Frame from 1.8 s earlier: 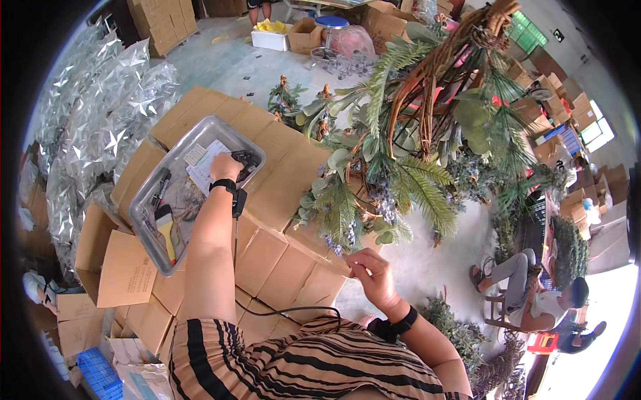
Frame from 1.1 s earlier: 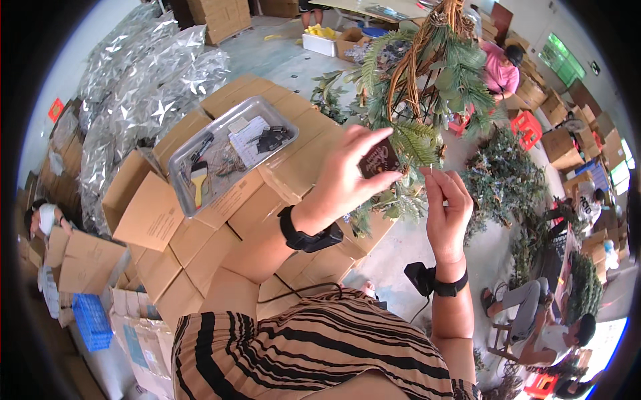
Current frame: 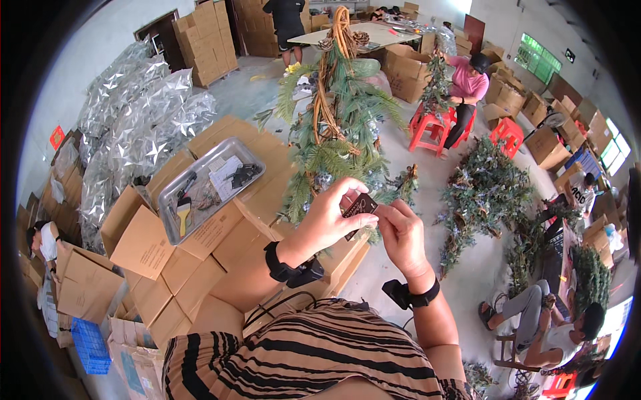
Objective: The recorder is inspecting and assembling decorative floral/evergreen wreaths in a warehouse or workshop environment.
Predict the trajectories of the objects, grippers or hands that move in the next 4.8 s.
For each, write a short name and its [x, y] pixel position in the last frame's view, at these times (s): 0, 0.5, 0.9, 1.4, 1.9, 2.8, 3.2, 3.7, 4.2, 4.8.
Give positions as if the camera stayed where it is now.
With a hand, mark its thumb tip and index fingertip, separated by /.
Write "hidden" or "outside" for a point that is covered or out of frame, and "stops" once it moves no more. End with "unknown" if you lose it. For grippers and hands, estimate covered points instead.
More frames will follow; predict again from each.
small black hang tag: [360, 210] [351, 215] [375, 216] [374, 219] [355, 234] [359, 190] [339, 172] [332, 155] [326, 158] [331, 155]
left hand: [371, 216]/[366, 194] [372, 212]/[374, 208] [352, 200]/[354, 201] [355, 208]/[352, 205] [354, 216]/[353, 209] [326, 164]/[327, 154] [323, 175]/[326, 167] [329, 132]/[331, 130] [328, 136]/[334, 133] [336, 129]/[335, 130]
right hand: [381, 217]/[378, 212] [379, 219]/[377, 215] [384, 221]/[383, 216] [397, 216]/[404, 213] [359, 213]/[358, 208] [371, 181]/[371, 182] [348, 147]/[350, 149] [343, 151]/[346, 151] [343, 147]/[347, 150] [342, 141]/[342, 145]

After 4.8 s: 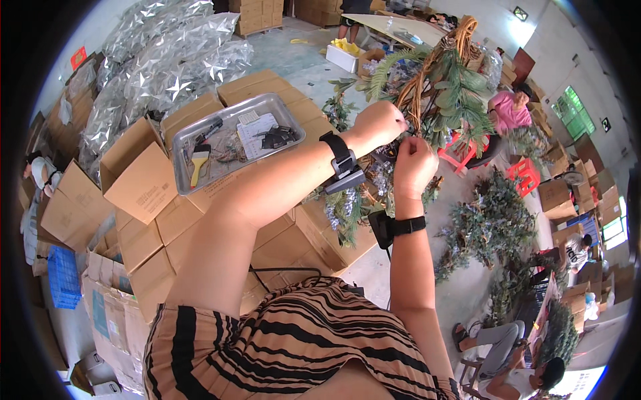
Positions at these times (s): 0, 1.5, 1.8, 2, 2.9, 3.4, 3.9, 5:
small black hang tag: [391, 150] [399, 159] stops
left hand: [405, 126]/[401, 126] [408, 138]/[416, 137] [406, 138]/[407, 139] [409, 138]/[409, 136] [410, 142]/[408, 139] stops
right hand: [408, 140]/[406, 144] [420, 149]/[418, 146] stops

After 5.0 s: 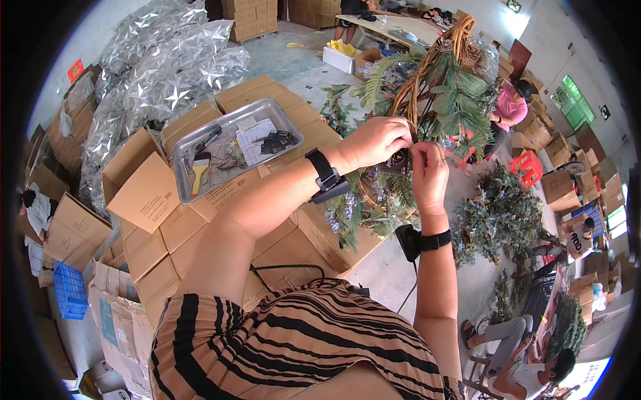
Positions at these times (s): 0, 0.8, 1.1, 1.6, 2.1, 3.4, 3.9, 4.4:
small black hang tag: [398, 161] [396, 162] [397, 163] [399, 168] [394, 163] [391, 163] [384, 148] hidden
left hand: [407, 145]/[405, 142] [406, 146]/[406, 144] [407, 145]/[406, 144] [413, 150]/[411, 148] [407, 148]/[405, 145] [410, 143]/[408, 140] outside unknown
right hand: [416, 151]/[417, 149] [413, 153]/[415, 151] [414, 152]/[415, 151] [414, 152]/[416, 153] [410, 154]/[413, 151] [421, 153]/[422, 150] [435, 294]/[435, 295] [389, 393]/[390, 393]

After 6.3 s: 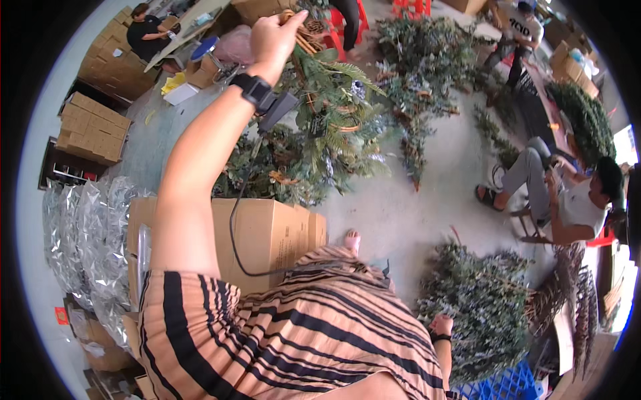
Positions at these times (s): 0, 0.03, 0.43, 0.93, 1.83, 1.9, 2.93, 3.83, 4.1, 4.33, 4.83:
rattan cone tree with greenery: [330, 110] [333, 112] [327, 141] [352, 169] [349, 188] [346, 191] [350, 192] [352, 189] [355, 184] [351, 184] [345, 191]
rattan cone tree with greenery: [414, 145] [414, 145] [414, 145] [414, 145] [414, 145] [414, 145] [392, 137] [391, 126] [407, 119] [410, 136] [434, 200]
left hand: [300, 15]/[287, 26] [315, 19]/[300, 28] [320, 92]/[313, 85] [357, 159]/[357, 144] [331, 194]/[329, 188] [335, 198]/[335, 191] [341, 195]/[341, 192] [343, 192]/[343, 186] [348, 185]/[345, 180] [360, 188]/[355, 176] [441, 219]/[449, 182]
right hand: [436, 313]/[436, 317] [436, 314]/[436, 317] [425, 316]/[423, 317] [430, 290]/[428, 291] [428, 212]/[436, 208] [423, 212]/[432, 206] [386, 191]/[390, 196] [396, 178]/[399, 180] [432, 162]/[434, 166] [457, 144]/[458, 148] [474, 180]/[474, 170]

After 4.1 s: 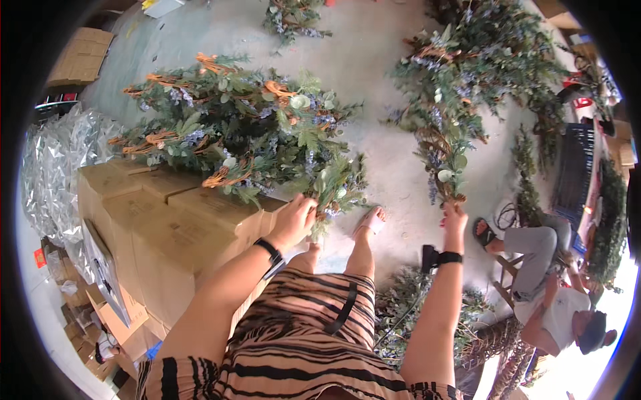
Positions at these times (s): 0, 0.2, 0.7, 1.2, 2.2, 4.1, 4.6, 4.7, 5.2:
rattan cone tree with greenery: [333, 188] [325, 193] [308, 206] stops
rattan cone tree with greenery: [443, 150] [437, 184] [421, 313] [449, 333] [99, 259] [98, 254] [92, 270] [93, 269] [97, 259]
left hand: [315, 214]/[313, 205] [330, 228]/[327, 207] [406, 334]/[441, 310] outside unknown
right hand: [445, 203]/[445, 207] [489, 228]/[487, 232] [458, 366]/[469, 354] unknown

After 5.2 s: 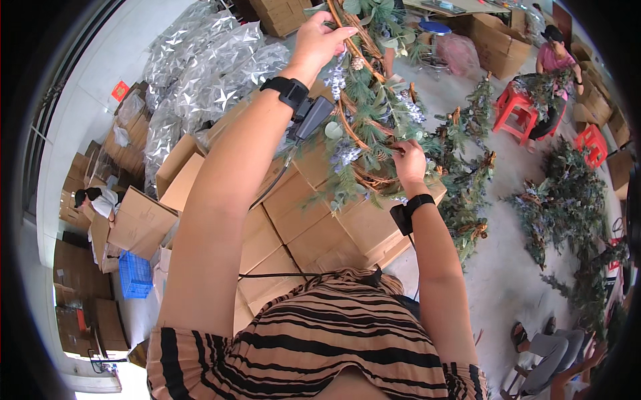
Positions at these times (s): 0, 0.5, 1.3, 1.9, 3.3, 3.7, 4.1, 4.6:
left hand: [358, 30]/[342, 25] [358, 21]/[349, 22] [370, 23]/[357, 28] [368, 28]/[353, 27] [362, 32]/[349, 30] [365, 28]/[353, 28] [369, 24]/[361, 20] [366, 24]/[363, 19]
right hand: [394, 153]/[394, 149] [411, 154]/[414, 144] [398, 110]/[401, 106] [413, 96]/[419, 94] [393, 116]/[396, 112] [423, 123]/[425, 121] [319, 170]/[305, 154] [353, 132]/[359, 121]

